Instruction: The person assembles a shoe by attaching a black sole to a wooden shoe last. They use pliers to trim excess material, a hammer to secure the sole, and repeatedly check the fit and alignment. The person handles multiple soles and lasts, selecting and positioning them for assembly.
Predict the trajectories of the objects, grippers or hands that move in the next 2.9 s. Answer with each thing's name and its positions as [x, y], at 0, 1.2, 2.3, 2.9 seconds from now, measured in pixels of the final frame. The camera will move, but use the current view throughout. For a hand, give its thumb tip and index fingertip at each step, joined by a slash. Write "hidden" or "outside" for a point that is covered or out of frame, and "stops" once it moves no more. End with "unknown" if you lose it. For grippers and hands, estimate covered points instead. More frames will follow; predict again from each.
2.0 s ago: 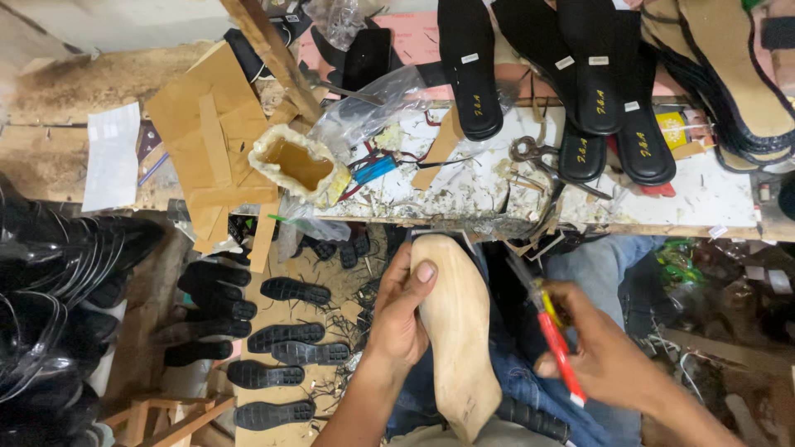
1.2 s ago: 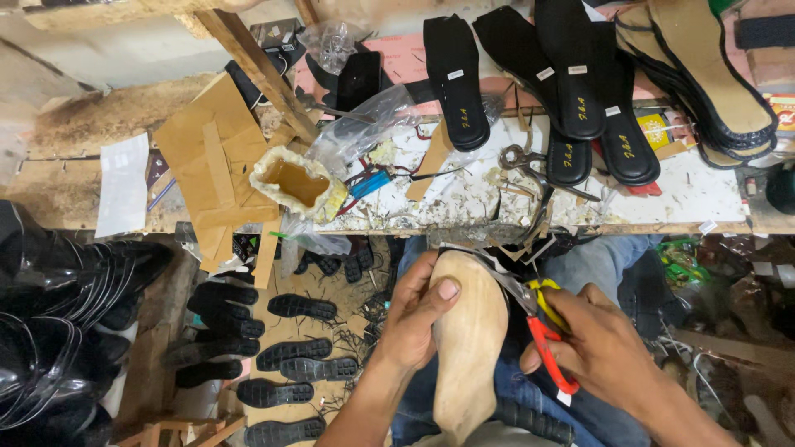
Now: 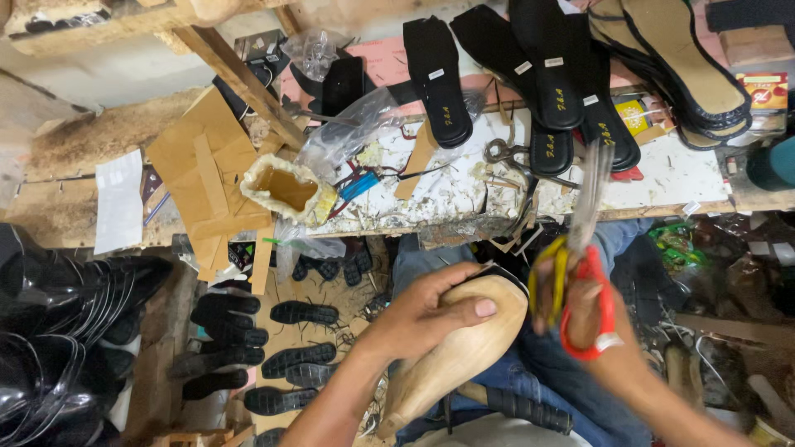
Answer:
red and yellow scissors: [581, 255] [511, 312] [508, 302] [523, 168]
wooden shoe last with black sole: [457, 345] [356, 264] [354, 280] [472, 265]
left hand: [492, 310]/[498, 276] [432, 305]/[427, 274] [426, 337]/[424, 306] [485, 352]/[485, 271]
right hand: [591, 268]/[545, 266] [506, 367]/[498, 300] [513, 335]/[516, 291] [519, 284]/[503, 167]

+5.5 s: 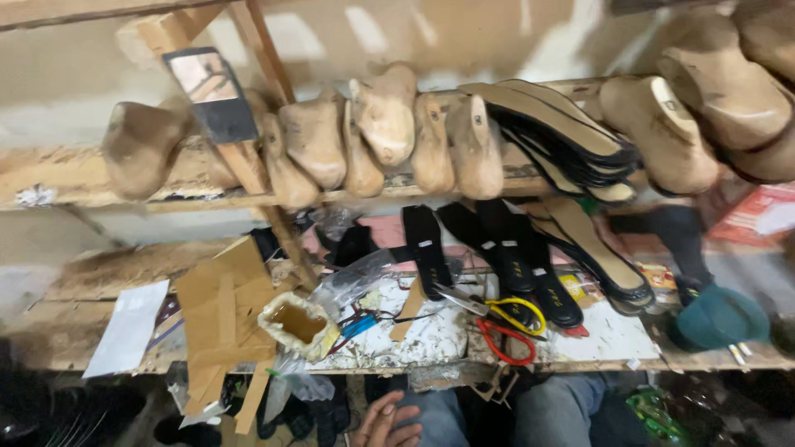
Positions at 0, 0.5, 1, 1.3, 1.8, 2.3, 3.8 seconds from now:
wooden shoe last: [143, 147] [143, 147] [111, 163] [196, 309] outside outside outside
bunch of black insoles: [507, 251] [507, 251] [507, 251] [507, 251] [507, 251] [507, 251] [421, 284]
wide black insole: [548, 283] [548, 283] [548, 283] [548, 283] [548, 283] [548, 283] [523, 248]
left hand: [389, 403]/[396, 393] [225, 289]/[207, 272] [61, 184]/[91, 173] [243, 443]/[194, 421] [423, 313]/[420, 303] [423, 244]/[404, 229] [441, 307]/[427, 283]

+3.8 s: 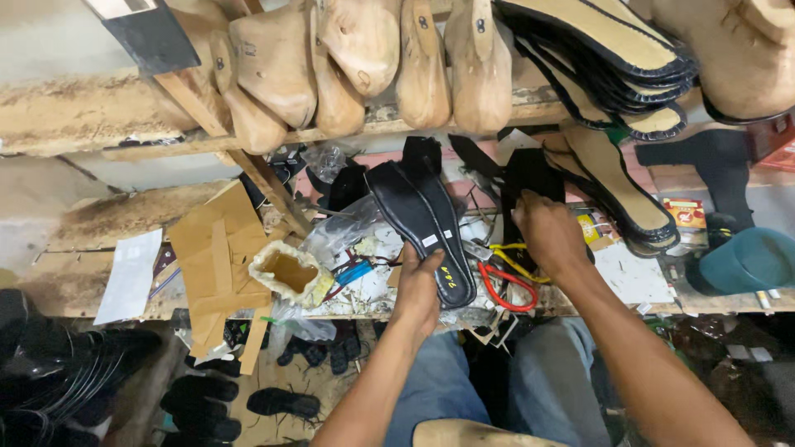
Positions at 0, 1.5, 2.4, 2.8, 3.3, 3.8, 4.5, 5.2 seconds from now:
bunch of black insoles: [420, 230] [432, 189] [381, 241] [401, 270] [588, 224] [565, 223] [577, 215] [565, 210]
black insole: hidden hidden hidden [432, 177] [432, 177] [422, 153] [362, 172] [403, 182]
wide black insole: [534, 186] [527, 174] [539, 173] [532, 163] hidden hidden hidden hidden
left hand: [442, 252]/[428, 226] [461, 211]/[426, 186] [387, 272]/[365, 250] [395, 306]/[367, 279] [463, 251]/[458, 229] [403, 184]/[405, 160] [340, 226]/[339, 186] [484, 209]/[493, 188]
right hand: [516, 211]/[524, 194] [500, 226]/[490, 202] [528, 211]/[539, 181] [516, 215]/[525, 191] [602, 266]/[604, 240] [589, 242]/[616, 199] [465, 179]/[481, 144] [530, 273]/[538, 217]

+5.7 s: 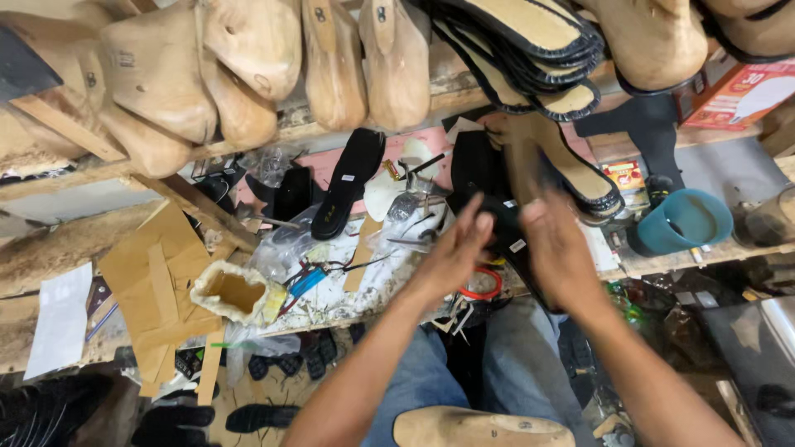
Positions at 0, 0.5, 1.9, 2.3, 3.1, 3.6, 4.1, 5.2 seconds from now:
bunch of black insoles: [503, 217] [429, 259] [423, 273] [430, 276] [460, 229] [438, 244] [426, 163] [465, 187]
wide black insole: hidden hidden [514, 215] [520, 218] [515, 184] [502, 155] hidden hidden
stack of tan insoles: [565, 161] [565, 161] [565, 161] [522, 153] [559, 160] stops
left hand: [477, 213]/[484, 204] [432, 240]/[456, 252] [440, 283]/[450, 274] [450, 273]/[462, 274] [470, 245]/[454, 221] [455, 249]/[447, 238] [453, 148]/[390, 152] [490, 183]/[459, 164]
right hand: [529, 213]/[521, 201] [538, 240]/[561, 188] [529, 263]/[527, 231] [542, 196]/[553, 152] [470, 215]/[493, 173] [484, 196]/[493, 186] [485, 208]/[491, 175] [511, 201]/[510, 183]

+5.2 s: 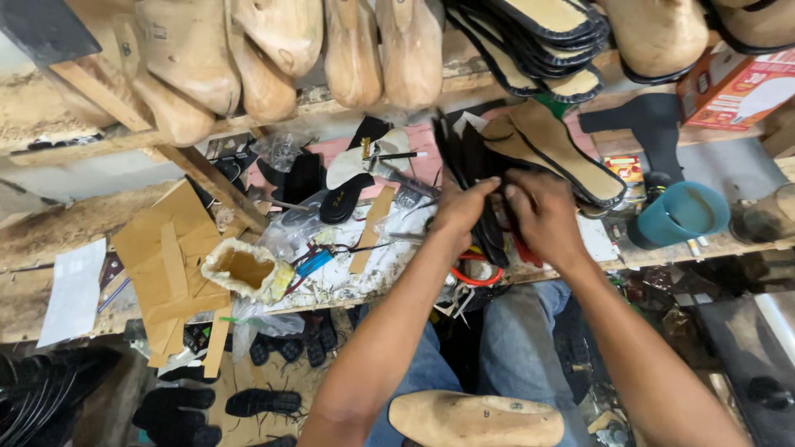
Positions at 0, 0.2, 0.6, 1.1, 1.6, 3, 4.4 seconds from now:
wooden shoe last: [476, 421] [476, 421] [476, 421] [476, 421] [476, 421] [476, 421] [489, 366]
bunch of black insoles: [470, 180] [464, 181] [414, 196] [481, 193] [455, 207] [387, 274] [467, 185]
wide black insole: hidden [522, 207] [510, 172] [525, 183] [506, 199] [450, 174] [345, 290]
stack of tan insoles: [559, 151] [536, 140] [567, 151] stops
left hand: [495, 174]/[465, 156] [486, 181]/[475, 168] [437, 201]/[448, 195] [505, 195]/[506, 192] [477, 209]/[485, 207] [376, 272]/[408, 263] [325, 285]/[374, 263]
right hand: [515, 191]/[514, 174] [555, 183]/[552, 150] [517, 205]/[527, 173] [545, 196]/[532, 179] [528, 240]/[523, 210] [457, 242]/[472, 192] [516, 391]/[506, 360]

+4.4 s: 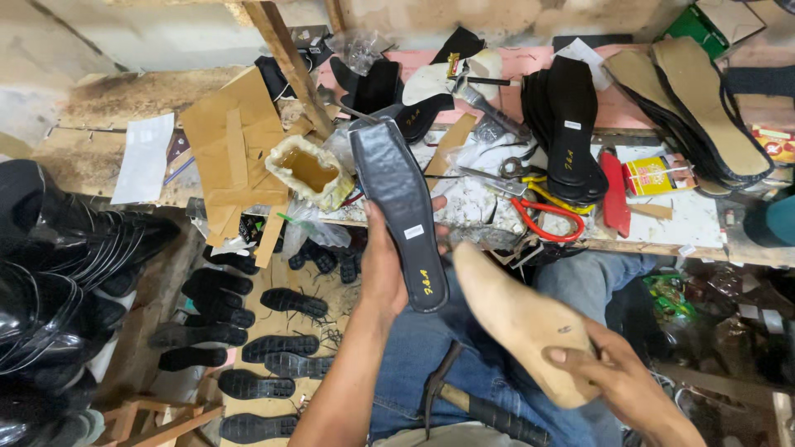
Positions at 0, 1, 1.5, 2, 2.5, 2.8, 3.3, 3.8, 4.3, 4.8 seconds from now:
wooden shoe last: [528, 323] [525, 360] [525, 360] [525, 360] [525, 360] [525, 360] [519, 356] [516, 264] [563, 302] [509, 307]
bunch of black insoles: [565, 127] [557, 112] [547, 143] [531, 160] [558, 139] [549, 131] [555, 140] stops
black insole with tan underside: hidden hidden hidden hidden hidden hidden [445, 173] [474, 235] [524, 292] [510, 297]
wide black insole: [401, 214] hidden hidden hidden [615, 115] [624, 145] stops
left hand: [382, 203]/[435, 193] [506, 200]/[503, 178] [537, 173]/[551, 158] [500, 188]/[535, 179] [513, 189]/[531, 181] [511, 195]/[523, 183] [442, 153]/[478, 153] [452, 236]/[497, 236] [495, 313]/[523, 279] [457, 318]/[449, 261]
right hand: [550, 352]/[544, 321] [533, 180]/[570, 139] [573, 225]/[582, 180] [520, 262]/[548, 198] [598, 182]/[618, 152] [571, 167]/[579, 149] [534, 379]/[520, 312] [543, 314]/[546, 270] [528, 320]/[526, 282] [480, 321]/[486, 269]

